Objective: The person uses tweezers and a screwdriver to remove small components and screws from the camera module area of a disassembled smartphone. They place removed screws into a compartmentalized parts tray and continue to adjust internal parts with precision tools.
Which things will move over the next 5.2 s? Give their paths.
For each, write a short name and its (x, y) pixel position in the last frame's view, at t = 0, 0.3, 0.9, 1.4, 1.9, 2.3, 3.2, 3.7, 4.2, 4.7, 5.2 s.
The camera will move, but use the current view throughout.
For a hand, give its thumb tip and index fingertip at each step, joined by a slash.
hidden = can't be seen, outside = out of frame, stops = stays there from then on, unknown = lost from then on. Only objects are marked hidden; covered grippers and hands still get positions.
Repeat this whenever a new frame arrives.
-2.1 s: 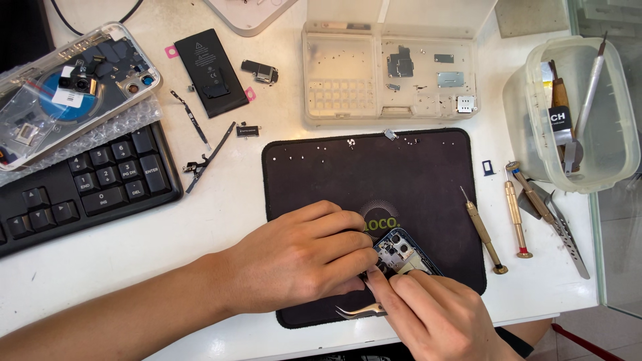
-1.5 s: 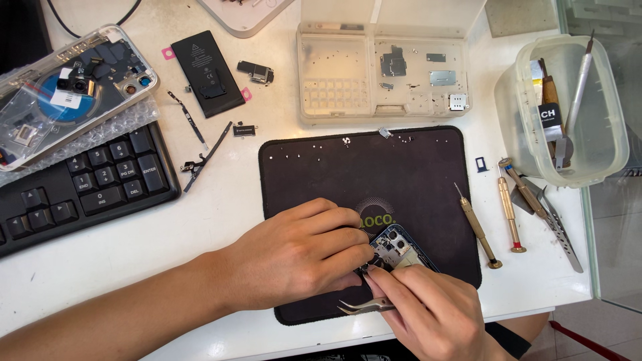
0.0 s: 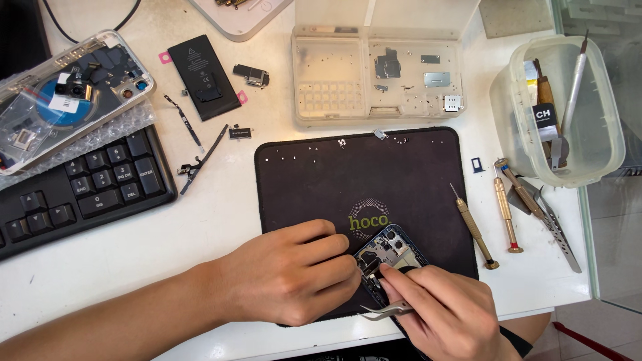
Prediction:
blue disassembled smartphone housing: (397, 263) (396, 260) (396, 258) (395, 276) (409, 285) (404, 285) (409, 295) (407, 292) (406, 291) (403, 284) (402, 284)
curved metal tweezers: (395, 309) (380, 310) (373, 311) (416, 314) (428, 295) (419, 286) (427, 281) stops
left hand: (342, 288)/(352, 273) (335, 289)/(352, 268) (337, 286)/(352, 267) (340, 285)/(354, 268) (338, 285)/(354, 262) (341, 284)/(347, 265) (352, 281)/(358, 265) (338, 288)/(342, 274) (353, 287)/(365, 260) (352, 281)/(358, 259) (355, 283)/(355, 260)
right hand: (385, 284)/(388, 264) (387, 297)/(373, 264) (389, 290)/(374, 261) (402, 285)/(395, 255) (415, 269)/(412, 244) (417, 270)/(404, 242) (416, 267)/(409, 242) stops

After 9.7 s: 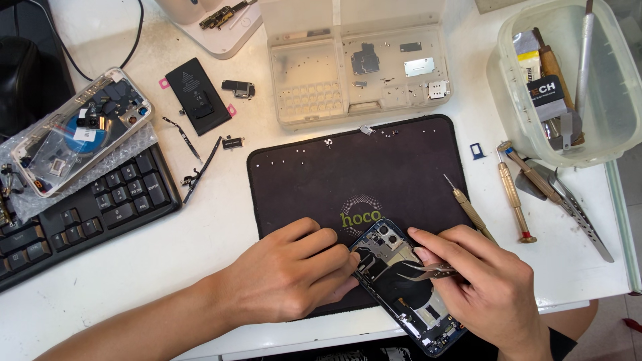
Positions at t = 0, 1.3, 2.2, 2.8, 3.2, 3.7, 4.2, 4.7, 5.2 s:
curved metal tweezers: (434, 270) (417, 255) (439, 260) (440, 261) (439, 262) (438, 260) (445, 265) (447, 277) (462, 261)
right hand: (424, 255)/(416, 228) (426, 271)/(421, 244) (424, 271)/(413, 245) (426, 270)/(414, 245) (429, 274)/(414, 248) (428, 269)/(413, 246) (437, 268)/(430, 248) (441, 270)/(440, 250) (450, 259)/(454, 237)

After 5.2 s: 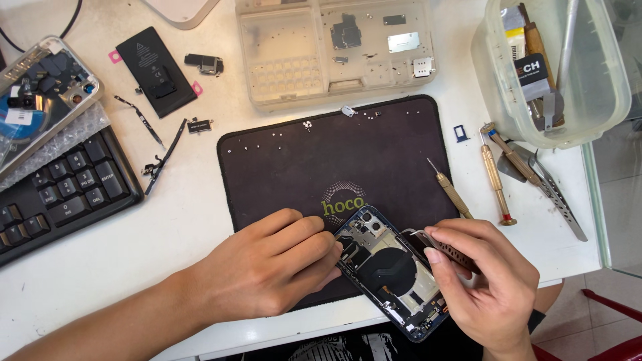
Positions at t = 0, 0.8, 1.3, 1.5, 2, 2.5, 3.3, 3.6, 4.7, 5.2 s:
blue disassembled smartphone housing: (393, 273) (402, 278) (408, 282) (391, 282) (371, 272) (378, 273) (379, 267) (381, 266) (380, 265) (375, 267)
curved metal tweezers: (447, 251) (460, 250) (490, 251) (570, 259) (560, 234) (553, 224) stops
brass precision screwdriver: (454, 198) (454, 198) (454, 198) (454, 198) (454, 198) (459, 196) (514, 257) (381, 280) (363, 264) (357, 263)
left hand: (335, 273)/(333, 253) (348, 286)/(371, 222) (351, 298)/(402, 226) (352, 311)/(369, 238) (336, 320)/(330, 234) (330, 314)/(322, 226) (335, 319)/(324, 228) (336, 319)/(325, 231) (334, 321)/(325, 234) (330, 324)/(323, 236)
right hand: (433, 247)/(438, 226) (439, 244)/(447, 222) (468, 243)/(478, 220) (528, 232)/(550, 215) (524, 222)/(540, 206) (466, 229)/(477, 209) (564, 275)/(537, 259) (386, 301)/(399, 308) (361, 301)/(363, 297) (356, 309)/(353, 284)

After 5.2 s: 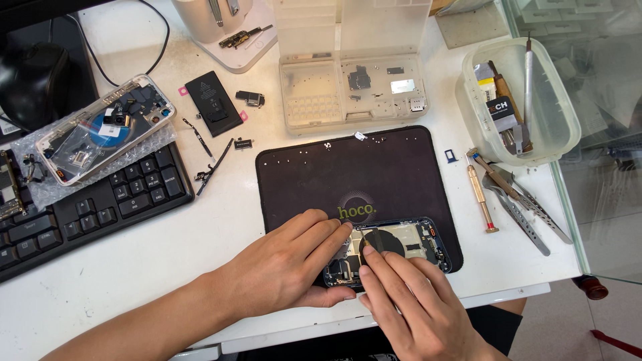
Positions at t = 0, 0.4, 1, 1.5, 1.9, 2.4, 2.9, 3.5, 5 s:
brass precision screwdriver: (370, 253) (377, 270) (373, 275) (378, 274) (378, 275) (378, 281) (380, 277) (429, 261) (477, 228)
left hand: (349, 302)/(343, 228) (348, 299)/(344, 234) (345, 298)/(341, 238) (346, 300)/(340, 236) (346, 299)/(341, 235) (344, 296)/(341, 233) (346, 299)/(340, 234) (361, 278)/(358, 231) (294, 83)/(288, 74)
right hand: (370, 295)/(367, 270) (367, 284)/(363, 268) (358, 296)/(353, 267) (370, 295)/(363, 269) (364, 297)/(358, 270) (364, 303)/(355, 271) (371, 296)/(362, 270) (444, 271)/(448, 240) (492, 232)/(499, 217)

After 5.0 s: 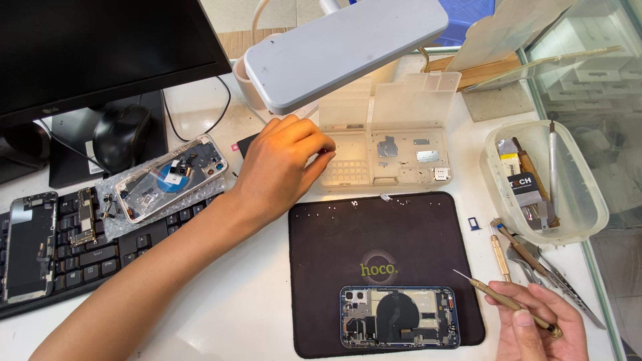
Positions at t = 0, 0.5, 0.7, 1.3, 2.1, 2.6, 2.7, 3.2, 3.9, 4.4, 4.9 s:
brass precision screwdriver: (510, 303) (510, 301) (512, 302) (511, 303) (505, 300) (509, 304) (509, 312) (398, 338) (388, 325) (382, 320) (376, 318)
left hand: (331, 158)/(326, 151) (325, 157)/(322, 149) (324, 189)/(322, 181) (333, 227)/(343, 210) (341, 170)/(345, 166) (346, 232)/(348, 208) (358, 320)/(355, 248) outside/(356, 279) outside/(357, 288) outside/(355, 288) outside/(354, 286)
right hand: (527, 309)/(535, 293) (526, 308)/(534, 292) (527, 308)/(536, 292) (525, 312)/(536, 291) (522, 307)/(532, 285) (525, 313)/(533, 295) (527, 320)/(536, 301) outside/(409, 359) (388, 350)/(389, 340) (375, 358)/(375, 334) outside/(359, 334)

